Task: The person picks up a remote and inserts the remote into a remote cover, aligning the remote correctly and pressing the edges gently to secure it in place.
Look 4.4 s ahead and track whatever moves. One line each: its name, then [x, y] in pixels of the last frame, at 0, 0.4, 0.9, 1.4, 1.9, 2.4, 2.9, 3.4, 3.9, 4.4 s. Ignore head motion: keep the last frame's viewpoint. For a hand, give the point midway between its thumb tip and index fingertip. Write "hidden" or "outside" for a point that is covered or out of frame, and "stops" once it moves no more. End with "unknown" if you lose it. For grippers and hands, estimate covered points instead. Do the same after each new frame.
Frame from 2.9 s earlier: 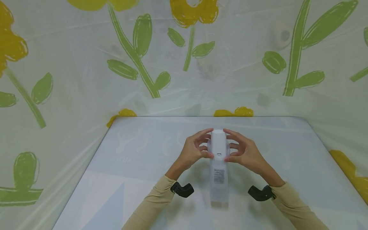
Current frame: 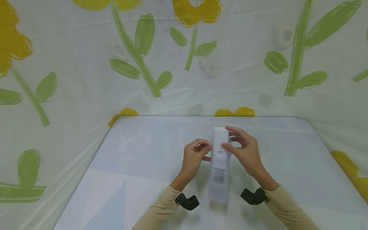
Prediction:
white remote control: [220, 163] [217, 163] [217, 161] [217, 161] [218, 166] [223, 163] [226, 167] [220, 164] [218, 162] [216, 161]
translucent silicone remote cover: [219, 168] [217, 168] [218, 167] [218, 166] [217, 171] [224, 167] [226, 171] [220, 168] [218, 166] [216, 165]
left hand: [211, 146] [210, 145] [212, 140] [211, 136] [215, 142] [214, 144] [216, 148] [215, 143] [214, 139] [215, 138]
right hand: [224, 136] [221, 138] [226, 142] [228, 152] [228, 153] [227, 136] [225, 140] [227, 142] [228, 150] [228, 146]

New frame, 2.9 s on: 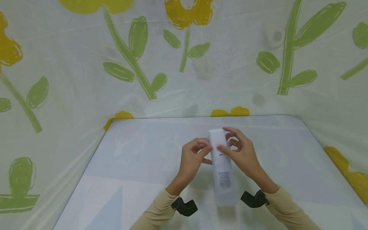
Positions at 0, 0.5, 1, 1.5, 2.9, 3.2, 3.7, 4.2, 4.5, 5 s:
white remote control: [221, 166] [216, 163] [214, 161] [212, 160] [216, 158] [219, 158] [217, 159] [215, 165] [215, 169] [213, 168]
translucent silicone remote cover: [222, 169] [216, 166] [214, 165] [211, 164] [216, 162] [219, 162] [217, 163] [216, 170] [216, 174] [212, 173]
left hand: [211, 147] [210, 143] [209, 138] [210, 137] [215, 140] [216, 140] [211, 142] [204, 148] [204, 151] [207, 148]
right hand: [220, 139] [222, 141] [224, 148] [223, 145] [227, 137] [226, 137] [224, 139] [220, 142] [217, 145] [218, 149]

